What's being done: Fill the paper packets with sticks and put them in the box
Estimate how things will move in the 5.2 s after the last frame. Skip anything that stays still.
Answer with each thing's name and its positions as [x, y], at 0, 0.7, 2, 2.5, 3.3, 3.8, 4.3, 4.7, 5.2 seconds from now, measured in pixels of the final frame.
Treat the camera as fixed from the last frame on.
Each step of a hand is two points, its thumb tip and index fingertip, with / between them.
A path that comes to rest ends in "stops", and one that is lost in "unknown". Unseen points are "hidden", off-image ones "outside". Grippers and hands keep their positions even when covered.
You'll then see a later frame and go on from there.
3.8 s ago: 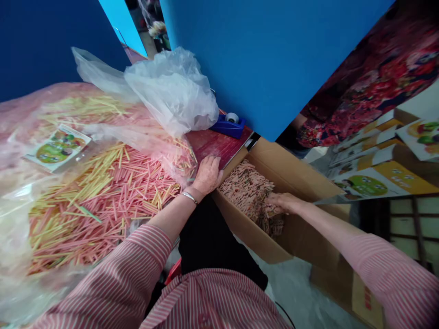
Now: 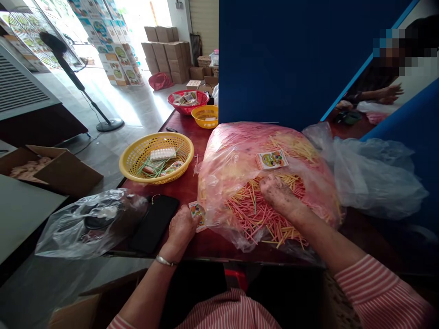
printed paper packet: [197, 213] [189, 203] [266, 222] [265, 223] [264, 227] [268, 215] [267, 215] [271, 215] [360, 241]
bunch of pink and yellow sticks: hidden [269, 186] [292, 186] [287, 196] [286, 195] [275, 194] [267, 199] hidden hidden
left hand: [198, 215]/[192, 214] [182, 207]/[183, 207] [261, 217]/[262, 220] [262, 218]/[261, 221] [263, 222]/[260, 222] [265, 210]/[261, 211] [264, 211]/[261, 212] [267, 211]/[265, 207] [229, 217]/[226, 209]
right hand: [267, 187]/[261, 191] [267, 190]/[263, 189] [293, 185]/[289, 185] [285, 194]/[280, 193] [284, 195]/[277, 197] [276, 195]/[270, 190] [268, 199]/[261, 185] [270, 212]/[267, 197] [361, 237]/[352, 225]

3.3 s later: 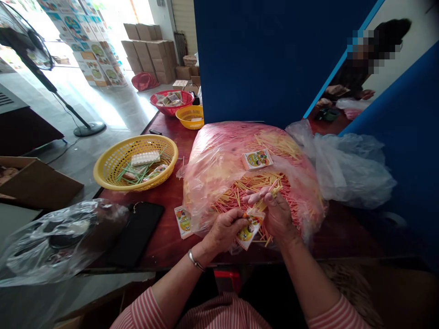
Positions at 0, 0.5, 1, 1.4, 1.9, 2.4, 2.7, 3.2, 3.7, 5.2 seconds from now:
printed paper packet: [250, 228] [254, 216] [254, 214] [276, 219] [349, 236] [360, 243] stops
printed paper packet: [184, 221] [184, 221] [184, 221] [184, 221] [184, 221] [182, 216] [183, 218] [168, 207] [244, 219] [258, 222]
bunch of pink and yellow sticks: [269, 195] [259, 194] [252, 199] hidden hidden hidden hidden hidden hidden hidden
bunch of pink and yellow sticks: hidden hidden hidden hidden hidden hidden hidden [275, 174] [285, 179] [270, 198]
left hand: [249, 223]/[247, 223] [250, 211]/[247, 212] [249, 212]/[248, 212] [253, 212]/[251, 207] [215, 221]/[212, 212] [185, 218]/[180, 217] [181, 216]/[177, 212] [163, 212]/[163, 210] [237, 212]/[238, 212] [256, 214]/[254, 213]
right hand: [267, 195]/[261, 197] [260, 195]/[255, 190] [253, 200]/[246, 185] [255, 212]/[252, 197] [343, 228]/[335, 218] [290, 193]/[279, 185] [278, 181]/[265, 178] [273, 177]/[267, 177] [282, 179]/[277, 181] [263, 202]/[261, 197]

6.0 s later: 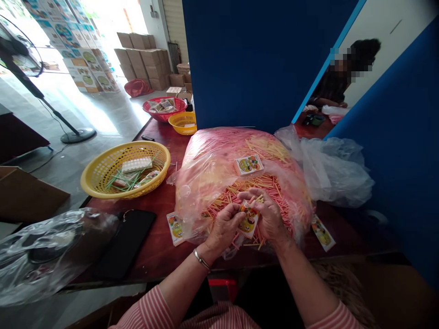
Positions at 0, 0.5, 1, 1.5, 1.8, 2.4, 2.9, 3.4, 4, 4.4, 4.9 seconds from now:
printed paper packet: [249, 221] [246, 210] [321, 229] [326, 238] stops
printed paper packet: [177, 228] [177, 228] [177, 228] [175, 224] [175, 226] [176, 216] [239, 233] [246, 223] [261, 226] stops
bunch of pink and yellow sticks: hidden hidden hidden hidden hidden hidden [278, 197] [280, 194] [286, 191] [286, 190] [281, 196]
left hand: [247, 214]/[247, 213] [247, 214]/[244, 212] [210, 224]/[207, 219] [179, 224]/[172, 223] [173, 224]/[169, 221] [168, 222]/[162, 221] [235, 224]/[234, 222] [240, 218]/[242, 223] [257, 219]/[255, 225] [260, 217]/[257, 222] [261, 215]/[258, 218]
right hand: [253, 202]/[251, 194] [249, 213]/[246, 201] [325, 225]/[321, 221] [260, 195]/[252, 192] [283, 204]/[274, 195] [275, 207]/[272, 206] [275, 202]/[272, 202] [274, 197]/[271, 200] [285, 187]/[281, 187] [284, 188]/[279, 188] [276, 196]/[269, 197]

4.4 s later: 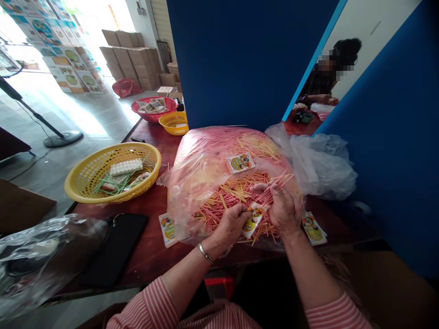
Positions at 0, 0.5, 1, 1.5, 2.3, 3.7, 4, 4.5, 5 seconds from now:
printed paper packet: [254, 221] [254, 220] [257, 208] [260, 205] [261, 213] [314, 220] stops
bunch of pink and yellow sticks: [276, 186] [271, 192] [264, 191] [268, 188] hidden hidden hidden hidden hidden
left hand: [252, 214]/[249, 219] [253, 212]/[250, 215] [257, 203]/[252, 203] [259, 202]/[255, 200] [262, 206]/[259, 207] [247, 235]/[252, 237] [242, 246]/[249, 250] [241, 250]/[249, 254] [241, 248]/[247, 248]
right hand: [274, 184]/[269, 185] [267, 193]/[260, 194] [270, 183]/[256, 182] [271, 179]/[257, 182] [260, 191]/[255, 179] [318, 219]/[318, 210] [276, 223]/[267, 217] [253, 235]/[242, 233] [253, 231]/[245, 229]

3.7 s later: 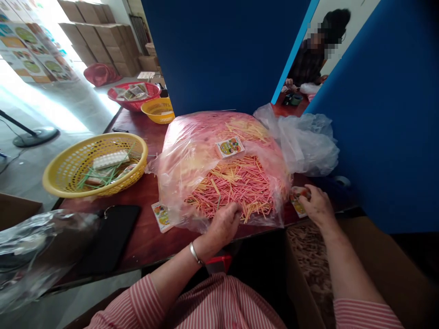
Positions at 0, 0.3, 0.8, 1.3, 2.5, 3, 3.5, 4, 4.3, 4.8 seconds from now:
printed paper packet: [163, 217] [163, 217] [163, 217] [163, 217] [157, 209] [175, 192] [234, 201] [237, 209] [238, 208] [240, 204]
left hand: [238, 214]/[243, 215] [233, 224]/[240, 226] [233, 228]/[241, 230] [233, 226]/[239, 225] [152, 211]/[151, 212] [169, 193]/[168, 193] [229, 196]/[229, 205] [233, 201]/[234, 206] [235, 202]/[236, 207] [236, 199]/[238, 202]
right hand: [303, 194]/[303, 187] [265, 200]/[257, 196] [244, 214]/[234, 213] [244, 210]/[236, 209] [261, 171]/[256, 174] [261, 169]/[259, 169] [255, 169]/[251, 172] [252, 171]/[249, 171] [261, 165]/[260, 165] [255, 173]/[251, 173]

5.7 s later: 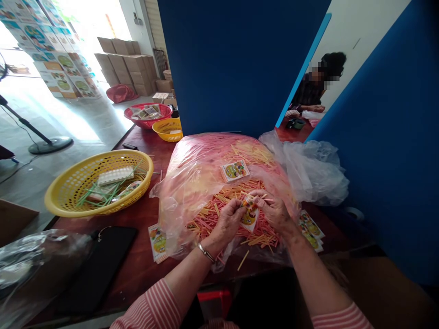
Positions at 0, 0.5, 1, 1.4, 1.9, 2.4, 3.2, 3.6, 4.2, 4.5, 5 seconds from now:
printed paper packet: [250, 215] [250, 223] [249, 226] [235, 232] [234, 242] [245, 241] [309, 231] [314, 225] stops
printed paper packet: [158, 242] [158, 242] [158, 242] [158, 242] [158, 242] [158, 242] [158, 242] [158, 242] [158, 242] [160, 242] [144, 234]
few thin sticks: hidden hidden hidden hidden [259, 208] [252, 216] hidden hidden hidden hidden hidden
left hand: [249, 209]/[247, 211] [248, 215]/[246, 218] [247, 220]/[245, 221] [233, 226]/[232, 229] [230, 234]/[232, 236] [241, 232]/[241, 235] [241, 262]/[246, 257] [248, 224]/[251, 223] [153, 234]/[146, 236] [159, 233]/[153, 231] [136, 232]/[139, 226]
right hand: [255, 200]/[250, 197] [260, 197]/[256, 197] [258, 210]/[249, 206] [259, 212]/[259, 205] [258, 208]/[255, 208] [255, 213]/[257, 208] [312, 228]/[311, 222] [267, 225]/[260, 219] [260, 221]/[255, 217] [258, 220]/[255, 217] [258, 218]/[254, 217]

